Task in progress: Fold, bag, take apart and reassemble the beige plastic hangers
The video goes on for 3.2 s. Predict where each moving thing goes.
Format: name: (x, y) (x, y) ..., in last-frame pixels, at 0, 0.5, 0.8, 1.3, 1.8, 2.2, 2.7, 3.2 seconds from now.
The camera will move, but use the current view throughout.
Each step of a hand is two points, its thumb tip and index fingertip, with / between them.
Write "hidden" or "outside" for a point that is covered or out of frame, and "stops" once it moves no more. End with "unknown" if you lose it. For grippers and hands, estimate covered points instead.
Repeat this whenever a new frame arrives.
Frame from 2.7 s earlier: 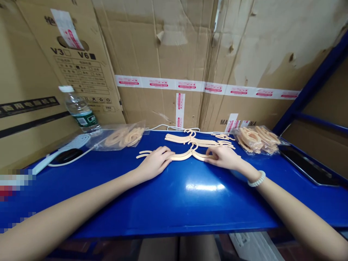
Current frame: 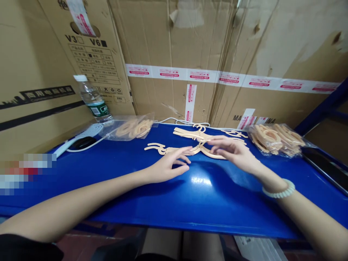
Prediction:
beige hanger end piece: (202, 142) (173, 143) (167, 140) (153, 130) (156, 133) (159, 134) (160, 136) (156, 137)
beige hanger body with hook: (200, 134) (200, 134) (200, 134) (203, 134) (214, 129) (213, 135) (212, 140) (206, 142)
left hand: (188, 167)/(195, 150) (185, 146)/(180, 152) (181, 142)/(175, 147) (173, 136)/(169, 136) (171, 135)/(167, 137) (173, 139)/(168, 139) (174, 143)/(168, 143) (171, 146)/(163, 144)
right hand: (216, 149)/(208, 144) (220, 147)/(214, 144) (223, 145)/(222, 143) (223, 141)/(225, 142) (229, 141)/(229, 139) (229, 143)/(229, 141) (229, 144)/(228, 143) (226, 147)/(225, 146)

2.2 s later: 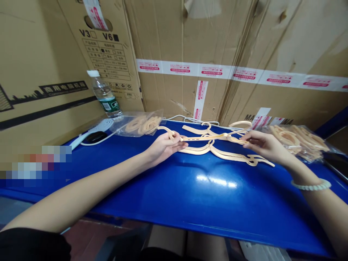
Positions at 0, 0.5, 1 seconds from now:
beige hanger body with hook: (225, 136) (224, 141) (217, 143)
left hand: (183, 138)/(178, 138) (184, 142)/(178, 142) (180, 145)/(172, 143)

